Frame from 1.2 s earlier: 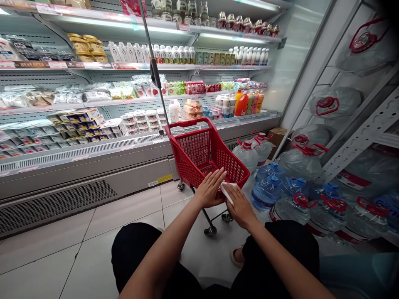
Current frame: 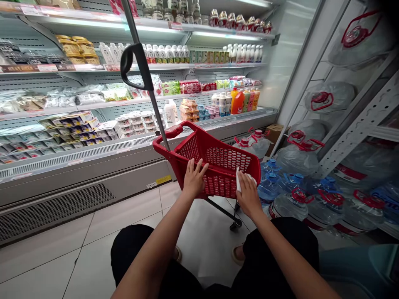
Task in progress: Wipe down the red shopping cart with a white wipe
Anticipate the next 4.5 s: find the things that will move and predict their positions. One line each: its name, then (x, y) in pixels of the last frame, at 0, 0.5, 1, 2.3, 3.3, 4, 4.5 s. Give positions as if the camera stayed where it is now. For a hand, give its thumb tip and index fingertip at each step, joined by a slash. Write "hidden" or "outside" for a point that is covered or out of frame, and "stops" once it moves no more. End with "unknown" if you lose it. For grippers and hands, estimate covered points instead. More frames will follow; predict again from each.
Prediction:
red shopping cart: (212, 168) (212, 170) (215, 169) (217, 172) (213, 168) (198, 169) (195, 168)
white wipe: (241, 179) (236, 182) (224, 179) (258, 180) (246, 187) (232, 201) (230, 197)
left hand: (202, 181)/(208, 164) (203, 182)/(212, 164) (212, 187)/(218, 166) (207, 184)/(214, 166) (213, 177)/(207, 162) (220, 188)/(208, 173) (219, 193)/(214, 175)
right hand: (237, 189)/(238, 172) (238, 190)/(235, 173) (225, 189)/(223, 171) (256, 186)/(255, 170) (245, 192)/(242, 176) (237, 215)/(226, 197) (231, 210)/(223, 191)

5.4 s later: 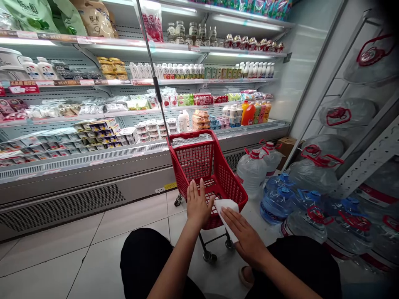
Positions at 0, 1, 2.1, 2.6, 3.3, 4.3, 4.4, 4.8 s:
red shopping cart: (204, 176) (207, 185) (217, 187) (217, 182) (223, 180) (231, 184) (232, 184) (229, 181)
white wipe: (226, 209) (227, 213) (243, 185) (212, 207) (218, 193) (250, 191) (268, 180) (237, 191)
left hand: (214, 196)/(205, 180) (200, 218)/(203, 195) (214, 214)/(214, 192) (208, 197)/(200, 181) (200, 192)/(192, 177) unknown
right hand: (238, 237)/(222, 213) (245, 228)/(229, 213) (241, 196)/(233, 183) (210, 227)/(199, 213) (219, 205)/(209, 193) (252, 196)/(243, 182) (266, 191)/(259, 176) (240, 196)/(232, 183)

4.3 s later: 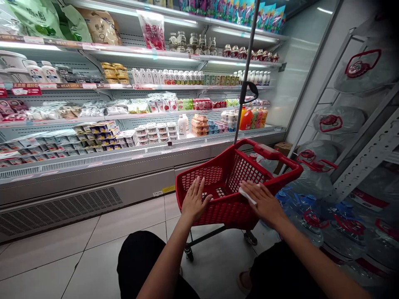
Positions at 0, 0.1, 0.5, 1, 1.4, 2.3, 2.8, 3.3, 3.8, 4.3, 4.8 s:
red shopping cart: (229, 187) (230, 187) (228, 185) (228, 184) (229, 186) (229, 185) (228, 184) (224, 182) (222, 182) stops
white wipe: (248, 194) (265, 183) (236, 194) (263, 181) (234, 197) (262, 184) (238, 194) (225, 200) (239, 186) (240, 187) (237, 207)
right hand: (250, 199)/(241, 185) (263, 194)/(256, 179) (238, 199)/(230, 186) (258, 192)/(253, 177) (239, 204)/(231, 190) (257, 194)/(253, 179) (241, 204)/(235, 189) (228, 209)/(221, 194) (238, 196)/(230, 182) (239, 194)/(231, 182) (240, 217)/(230, 203)

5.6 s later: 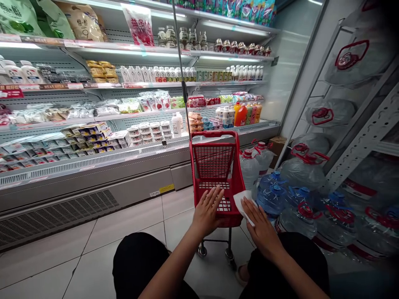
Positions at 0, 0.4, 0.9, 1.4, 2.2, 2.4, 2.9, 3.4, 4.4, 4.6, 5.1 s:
white wipe: (244, 204) (232, 206) (241, 207) (225, 211) (226, 203) (234, 204) (229, 191) (242, 194) (209, 184) (200, 186) (229, 190)
left hand: (224, 218)/(223, 191) (218, 212)/(217, 189) (219, 214)/(214, 186) (217, 210)/(216, 186) (208, 200)/(212, 180) (202, 191)/(208, 176) (217, 198)/(222, 181) (197, 189)/(203, 171) (198, 188)/(208, 170) (195, 184)/(206, 168) (197, 190)/(204, 168)
right hand: (248, 220)/(242, 202) (231, 224)/(227, 205) (242, 218)/(237, 200) (231, 230)/(222, 210) (231, 216)/(223, 198) (240, 219)/(232, 200) (232, 203)/(227, 186) (243, 200)/(242, 184) (212, 191)/(207, 174) (198, 186)/(191, 172) (230, 195)/(227, 179)

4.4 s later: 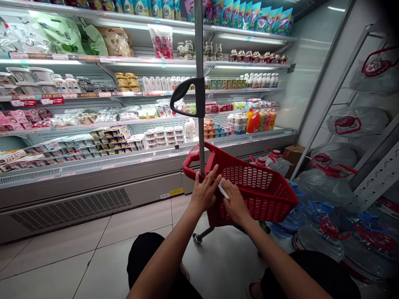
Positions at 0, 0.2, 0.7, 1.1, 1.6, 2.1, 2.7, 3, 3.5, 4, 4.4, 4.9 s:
red shopping cart: (238, 188) (239, 187) (238, 188) (239, 187) (238, 186) (234, 185) (233, 184) (230, 183) (227, 184) (221, 183) (212, 184) (209, 186)
white wipe: (223, 189) (214, 190) (244, 197) (219, 194) (255, 202) (262, 206) (238, 197) (275, 212) (274, 211) (269, 210) (259, 203) (256, 191)
left hand: (212, 192)/(222, 175) (210, 188)/(221, 173) (211, 194)/(218, 173) (211, 191)/(220, 173) (216, 195)/(223, 180) (212, 193)/(223, 178) (222, 199)/(231, 184) (221, 199)/(227, 183) (231, 206)/(237, 190) (219, 202)/(227, 190) (206, 200)/(214, 192) (206, 201)/(209, 196)
right hand: (226, 196)/(221, 179) (211, 190)/(205, 175) (244, 202)/(242, 185) (220, 199)/(216, 181) (256, 208)/(255, 190) (266, 214)/(262, 196) (242, 204)/(236, 187) (274, 216)/(270, 198) (278, 224)/(273, 204) (265, 216)/(266, 199) (264, 214)/(258, 200) (259, 197)/(254, 186)

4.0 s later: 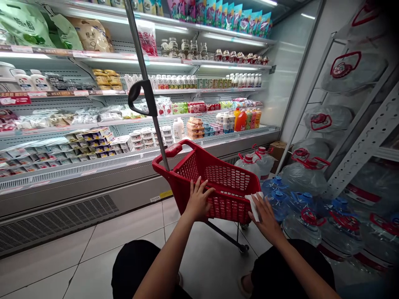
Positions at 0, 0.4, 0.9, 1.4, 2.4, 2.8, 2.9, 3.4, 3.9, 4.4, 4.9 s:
red shopping cart: (208, 183) (200, 184) (196, 187) (197, 187) (203, 186) (206, 185) (207, 184) (207, 184) (208, 185) (208, 191) (208, 191)
white wipe: (255, 206) (246, 200) (243, 189) (241, 205) (223, 204) (253, 208) (252, 207) (241, 204) (240, 203) (231, 208) (230, 216)
left hand: (208, 202)/(215, 189) (195, 201)/(202, 193) (195, 202)/(198, 197) (208, 195)/(204, 186) (211, 196)/(211, 183) (217, 199)/(218, 186) (220, 201)/(220, 187) (203, 199)/(210, 184) (201, 198)/(204, 188) (229, 204)/(221, 196) (226, 219)/(230, 218)
right hand: (252, 212)/(252, 196) (251, 210)/(245, 197) (246, 194)/(242, 184) (240, 210)/(239, 197) (216, 210)/(212, 195) (248, 218)/(246, 201) (243, 214)/(242, 197) (241, 206)/(238, 191) (240, 204)/(229, 196) (237, 196)/(224, 192) (238, 204)/(236, 187)

